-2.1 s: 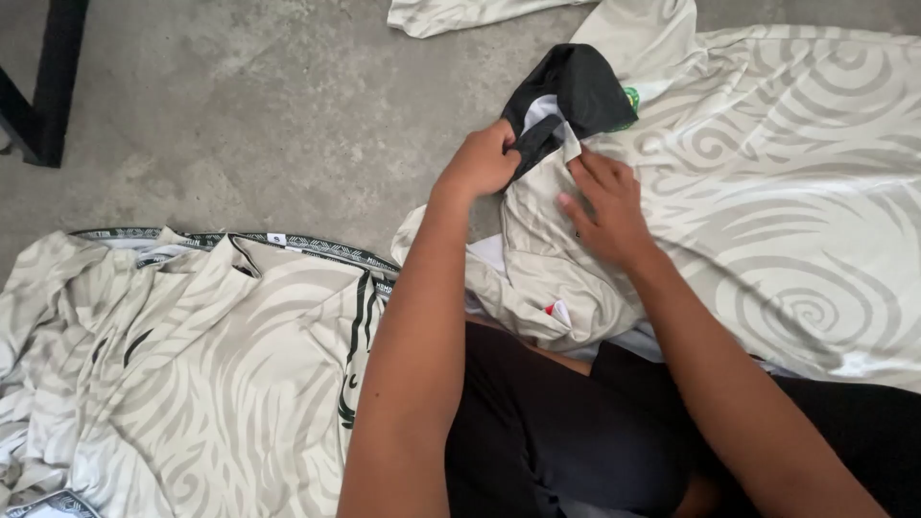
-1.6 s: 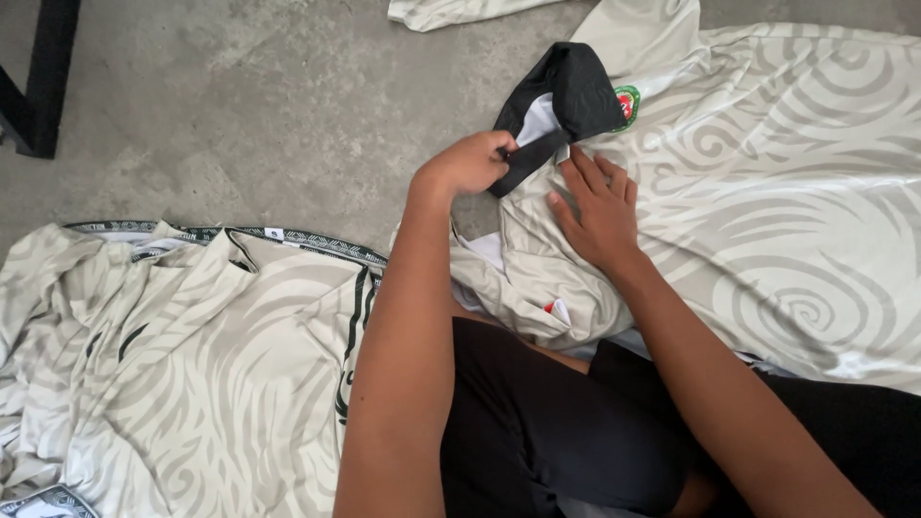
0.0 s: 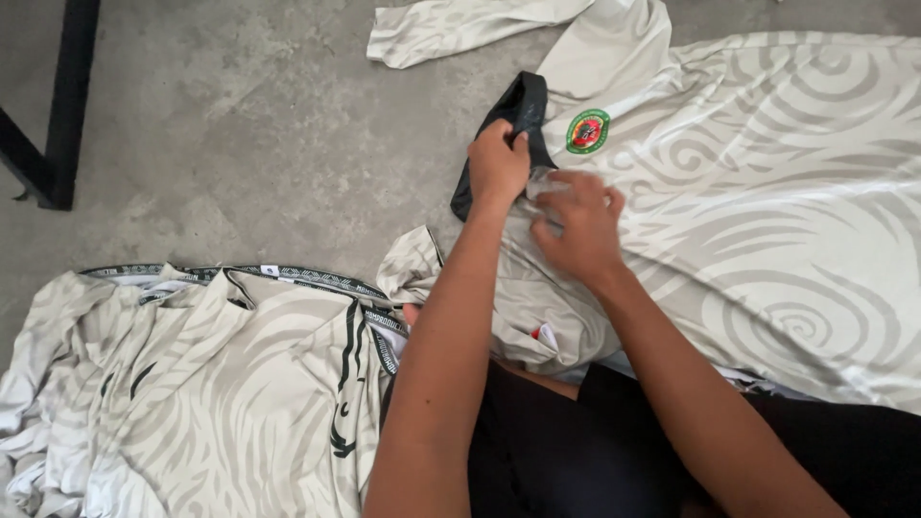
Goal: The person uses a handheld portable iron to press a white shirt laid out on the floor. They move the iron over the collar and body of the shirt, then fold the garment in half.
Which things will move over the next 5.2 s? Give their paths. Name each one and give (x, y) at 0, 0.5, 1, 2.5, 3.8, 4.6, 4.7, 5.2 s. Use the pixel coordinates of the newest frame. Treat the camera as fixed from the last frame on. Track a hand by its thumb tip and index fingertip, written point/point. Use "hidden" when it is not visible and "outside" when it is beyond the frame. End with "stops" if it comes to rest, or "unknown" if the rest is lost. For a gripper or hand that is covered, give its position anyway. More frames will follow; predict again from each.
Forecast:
white swirl-patterned polo shirt with black collar: (698, 204) (696, 207) (688, 211) (684, 210) (680, 208) (678, 209) stops
left hand: (518, 133)/(517, 139) (529, 118)/(523, 126) (502, 105)/(508, 119) (492, 117)/(494, 109) (466, 152)/(455, 150) (505, 223)/(479, 210) (507, 224)/(485, 214) (473, 192)/(471, 195)
right hand: (538, 223)/(539, 206) (522, 215)/(527, 177) (516, 228)/(518, 194) (545, 209)/(547, 205) (519, 206)/(520, 191) (529, 207)/(512, 198) (548, 202)/(527, 186) (526, 216)/(518, 182)

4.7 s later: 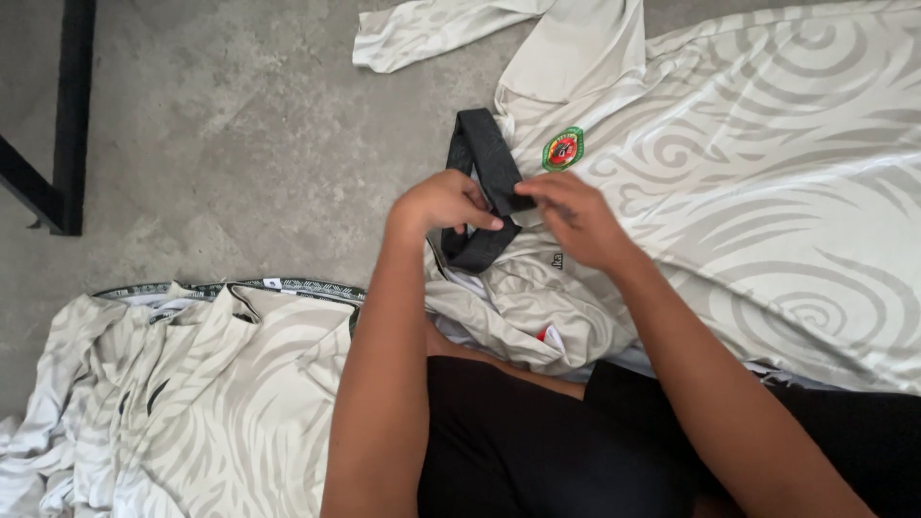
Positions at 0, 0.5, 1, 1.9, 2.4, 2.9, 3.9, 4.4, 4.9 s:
white swirl-patterned polo shirt with black collar: (676, 201) (672, 197) (670, 195) (663, 195) (662, 196) (658, 194) (679, 211) (711, 215) (717, 224)
left hand: (503, 226)/(481, 217) (468, 195)/(466, 198) (499, 216)/(472, 196) (483, 220)/(468, 202) (491, 217)/(467, 204) (473, 226)/(462, 209) (586, 346)/(578, 289) (608, 365)/(598, 322) (466, 253)/(447, 250)
right hand: (541, 203)/(518, 189) (520, 219)/(508, 185) (514, 223)/(510, 209) (520, 237)/(494, 200) (518, 237)/(498, 209) (526, 253)/(489, 218) (870, 300)/(862, 258) (876, 296)/(911, 271) (853, 262)/(886, 226)

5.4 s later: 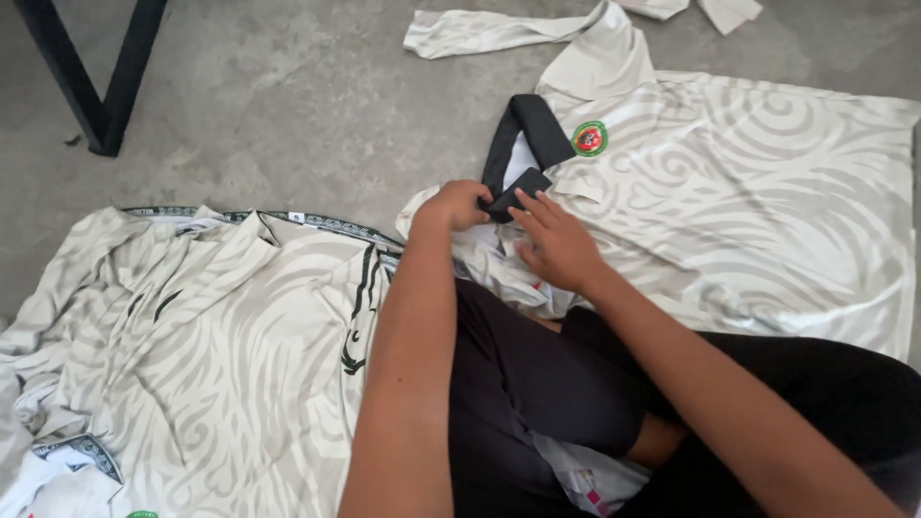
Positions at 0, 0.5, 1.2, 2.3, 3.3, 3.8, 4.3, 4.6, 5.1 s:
left hand: (489, 215)/(493, 202) (495, 205)/(493, 203) (506, 194)/(499, 192) (517, 179)/(516, 179) (518, 174)/(518, 177) (511, 174)/(512, 179) (519, 176)/(514, 173) (520, 179)/(512, 155) (534, 155)/(525, 139)
right hand: (519, 246)/(508, 211) (506, 240)/(514, 203) (506, 241)/(512, 204) (543, 210)/(542, 183) (526, 171)/(532, 152) (523, 194)/(528, 167) (525, 195)/(531, 167) (527, 198)/(529, 169) (519, 203)/(526, 169)

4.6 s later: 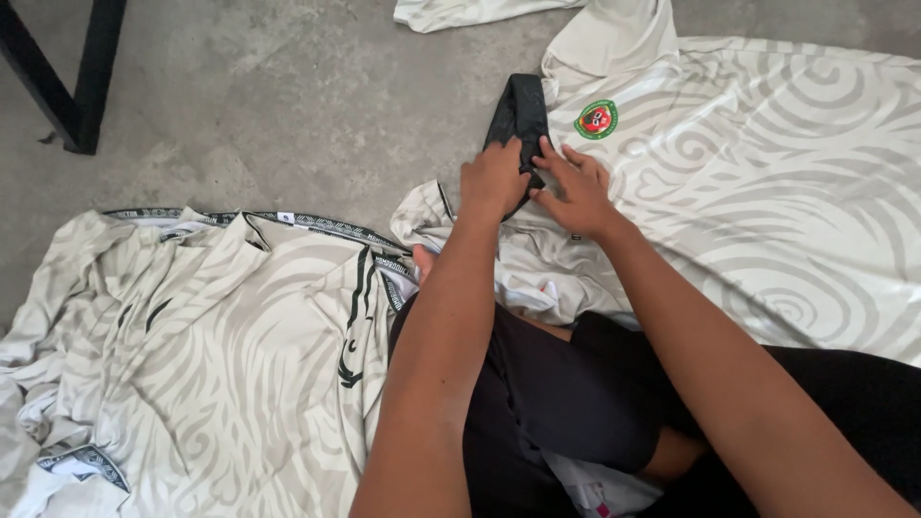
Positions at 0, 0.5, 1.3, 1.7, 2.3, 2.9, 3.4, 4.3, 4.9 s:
white swirl-patterned polo shirt with black collar: (699, 187) (698, 185) (690, 176) (689, 176) (679, 168) (688, 170) (681, 174) (671, 175) (670, 173)
left hand: (525, 171)/(516, 144) (540, 144)/(530, 126) (509, 82)/(502, 82) (499, 85)/(496, 71) (498, 86)/(501, 74) (508, 78)/(488, 71) (505, 119)/(487, 93) (505, 148)/(472, 84) (492, 91)/(479, 98)
right hand: (533, 193)/(535, 159) (524, 200)/(532, 161) (522, 192)/(524, 152) (524, 194)/(524, 153) (578, 71)/(568, 42) (554, 141)/(555, 127) (555, 153)/(533, 133) (519, 160)/(520, 126) (496, 171)/(491, 135)

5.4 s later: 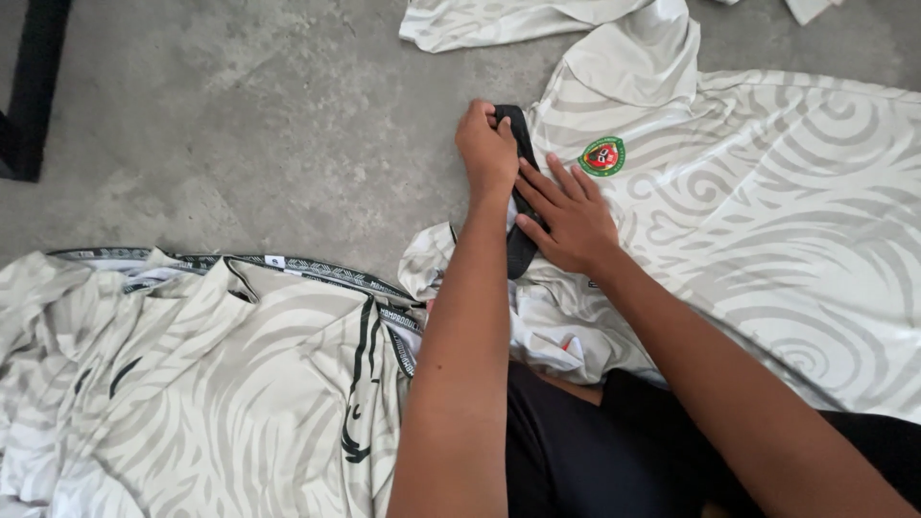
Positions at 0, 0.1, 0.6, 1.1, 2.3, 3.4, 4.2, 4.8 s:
left hand: (503, 118)/(494, 114) (504, 119)/(492, 111) (508, 154)/(508, 116) (527, 145)/(504, 104) (515, 136)/(506, 105) (520, 151)/(517, 120) (497, 167)/(485, 171) (500, 221)/(483, 227)
right hand: (514, 219)/(512, 179) (515, 221)/(513, 178) (522, 221)/(517, 181) (524, 220)/(521, 184) (529, 219)/(529, 201) (509, 156)/(509, 114) (524, 157)/(499, 121) (514, 161)/(494, 121)

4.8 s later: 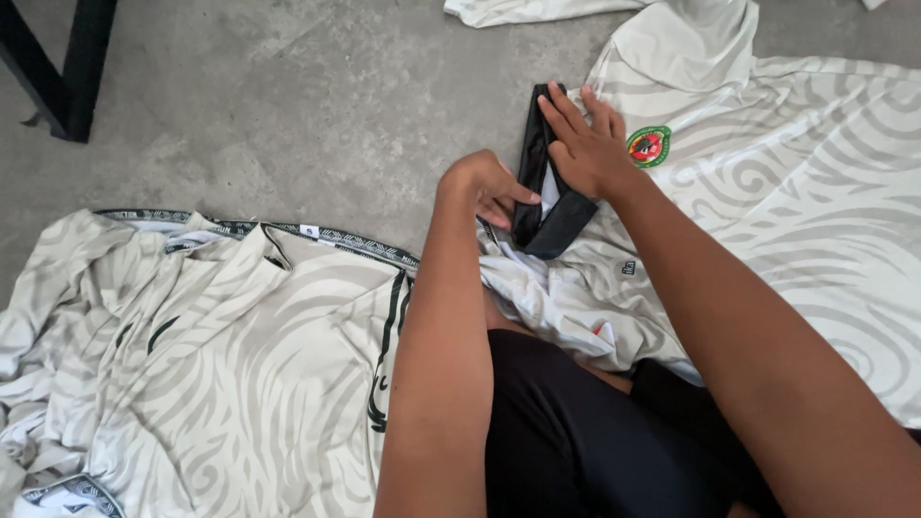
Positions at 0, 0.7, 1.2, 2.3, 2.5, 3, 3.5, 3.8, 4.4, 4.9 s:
left hand: (540, 201)/(520, 208) (535, 228)/(521, 225) (524, 240)/(508, 250) (527, 248)/(513, 241) (526, 243)/(525, 242) (513, 241)/(512, 239) (516, 240)/(510, 246) (498, 220)/(494, 227) (526, 169)/(534, 138) (516, 222)/(531, 204)
right hand: (558, 141)/(540, 99) (558, 140)/(539, 101) (521, 165)/(538, 100) (524, 164)/(539, 100) (524, 163)/(539, 98) (527, 148)/(540, 99) (504, 168)/(530, 117) (519, 168)/(529, 118) (532, 158)/(532, 117) (526, 160)/(530, 120)

